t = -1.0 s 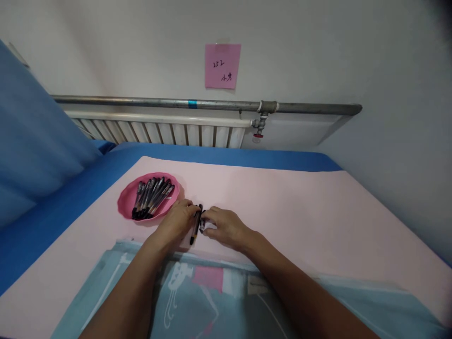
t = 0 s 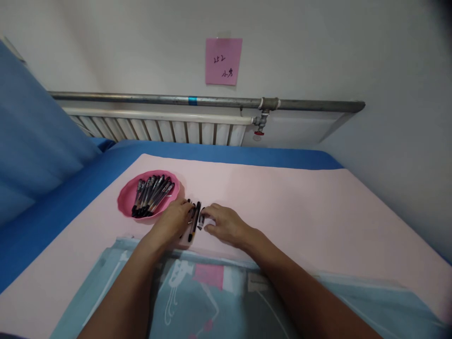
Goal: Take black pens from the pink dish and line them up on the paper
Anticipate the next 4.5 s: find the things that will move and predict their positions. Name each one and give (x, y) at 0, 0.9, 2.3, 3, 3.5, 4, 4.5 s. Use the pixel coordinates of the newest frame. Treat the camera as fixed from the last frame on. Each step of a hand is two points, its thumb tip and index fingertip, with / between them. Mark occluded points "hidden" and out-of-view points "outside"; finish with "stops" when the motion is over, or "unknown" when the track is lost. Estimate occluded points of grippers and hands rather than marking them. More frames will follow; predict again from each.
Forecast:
black pen: hidden hidden hidden (156, 180) (222, 212) (223, 215) (212, 214)
clear and black pen cap: hidden hidden hidden (159, 172) (227, 193) (237, 190) (230, 195)
right hand: (209, 226)/(202, 218) (205, 225)/(199, 216) (210, 222)/(201, 214) (211, 215)/(204, 212) (226, 183)/(218, 189) (237, 181)/(232, 184) (216, 194)/(220, 198)

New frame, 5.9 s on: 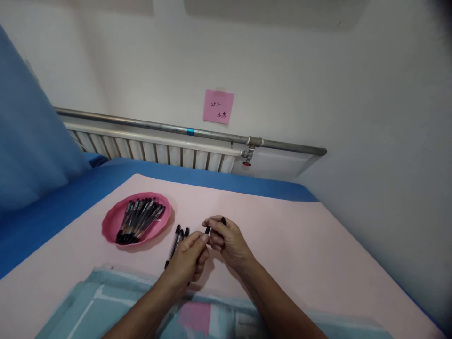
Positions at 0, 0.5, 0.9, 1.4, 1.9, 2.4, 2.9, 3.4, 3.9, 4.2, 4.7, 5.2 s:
black pen: (203, 241) (202, 242) (202, 240) (200, 255) (196, 252) (184, 247) (194, 256) (194, 254) (194, 251) (192, 255) stops
thin ink refill: hidden hidden hidden (216, 220) (210, 225) (236, 216) (207, 250) (200, 256) (197, 251) (193, 260) stops
clear and black pen cap: (222, 222) (220, 224) (222, 223) (241, 214) (226, 221) (260, 208) (222, 223) (212, 228) (211, 242) (204, 261) (200, 254) (197, 259)
left hand: (208, 233)/(208, 244) (208, 231)/(208, 243) (207, 232)/(208, 242) (207, 236)/(210, 248) (205, 234)/(207, 245) (199, 231)/(199, 233) (200, 235)/(199, 231) (199, 251)/(199, 255) (201, 256)/(195, 264) (193, 254)/(191, 260) (186, 244)/(183, 249) (166, 224)/(163, 226)
right hand: (209, 220)/(210, 222) (207, 221)/(211, 224) (208, 221)/(212, 225) (232, 205)/(233, 208) (211, 221)/(215, 218) (249, 206)/(254, 205) (216, 227)/(216, 225) (208, 233)/(208, 232) (209, 250)/(208, 250) (207, 271)/(200, 272) (204, 253)/(199, 247) (203, 258)/(200, 256)

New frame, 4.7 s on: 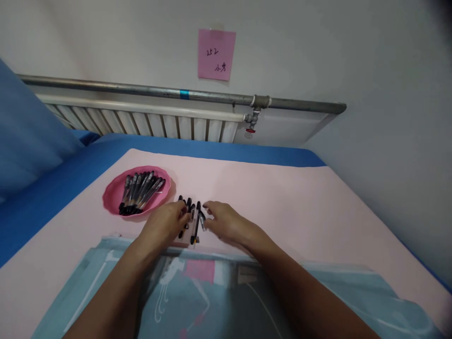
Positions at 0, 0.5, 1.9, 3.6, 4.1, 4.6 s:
black pen: hidden hidden (142, 181) (208, 205) (209, 206) (206, 208)
clear and black pen cap: hidden hidden (148, 173) (214, 194) (216, 191) (220, 194)
left hand: (188, 212)/(185, 217) (165, 194)/(163, 197) (141, 185)/(138, 191) unknown
right hand: (206, 220)/(201, 214) (206, 224)/(202, 222) (212, 206)/(209, 210) (213, 192)/(211, 201) (220, 182)/(215, 190) (205, 193)/(209, 196)

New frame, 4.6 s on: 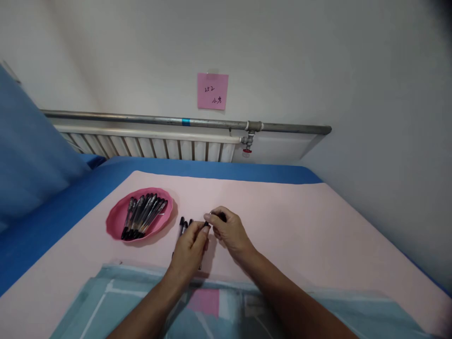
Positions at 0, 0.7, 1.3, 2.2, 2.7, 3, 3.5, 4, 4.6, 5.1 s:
black pen: (208, 231) (204, 233) (201, 232) (202, 234) (201, 232) (200, 239) (201, 248) (199, 249) (210, 244) (207, 252)
thin ink refill: hidden hidden hidden hidden hidden hidden (217, 217) (214, 218) (225, 235) (215, 245)
clear and black pen cap: (222, 217) (225, 217) (224, 216) (225, 217) (225, 216) (226, 216) (242, 205) (234, 210) (235, 207) (221, 219)
right hand: (207, 216)/(211, 219) (208, 214)/(214, 217) (208, 215)/(209, 216) (207, 216)/(212, 218) (208, 215)/(208, 216) (208, 216)/(211, 217) (228, 200)/(229, 199) (218, 209)/(222, 206) (226, 211)/(227, 209) (215, 224)/(214, 222)

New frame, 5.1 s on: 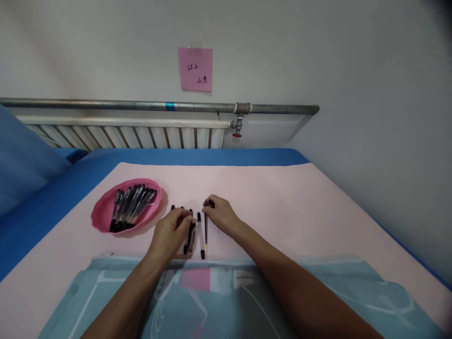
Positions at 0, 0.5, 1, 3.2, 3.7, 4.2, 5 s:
thin ink refill: (206, 229) (207, 234) (206, 232) (197, 235) stops
clear and black pen cap: (210, 203) (206, 206) (205, 205) (204, 213) (200, 215) (200, 225) (201, 226)
left hand: (193, 217)/(194, 217) (236, 286)/(230, 290) (239, 288)/(233, 293) unknown
right hand: (205, 209)/(204, 207) (204, 211)/(202, 210) (204, 209)/(202, 208) (206, 218)/(206, 220) (202, 216)/(203, 218) (203, 218)/(200, 218) (209, 212)/(205, 212)

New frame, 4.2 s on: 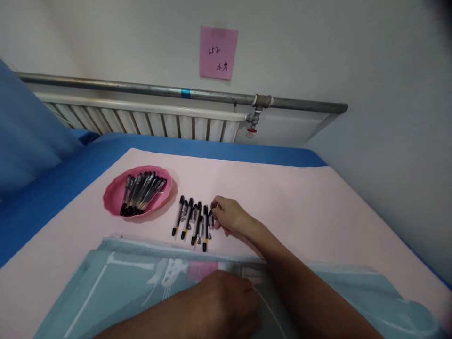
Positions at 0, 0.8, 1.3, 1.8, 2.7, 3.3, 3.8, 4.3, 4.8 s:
black pen: (187, 218) (187, 218) (187, 218) (187, 218) (196, 228) (187, 226) stops
black pen: hidden hidden hidden hidden hidden hidden hidden (138, 184) (158, 178)
left hand: (262, 327)/(249, 323) (190, 201)/(196, 200) (187, 202)/(194, 202) (185, 205)/(191, 206) (200, 203)/(204, 202) (195, 198)/(200, 194) (139, 185)/(136, 182) (139, 185)/(136, 186) (158, 182)/(159, 176)
right hand: (213, 211)/(210, 211) (219, 206)/(215, 206) (219, 207)/(215, 207) (219, 208)/(216, 208) (219, 207)/(215, 208) (218, 207)/(213, 209) (218, 206)/(213, 208) (218, 205)/(213, 208) (218, 200)/(214, 203)

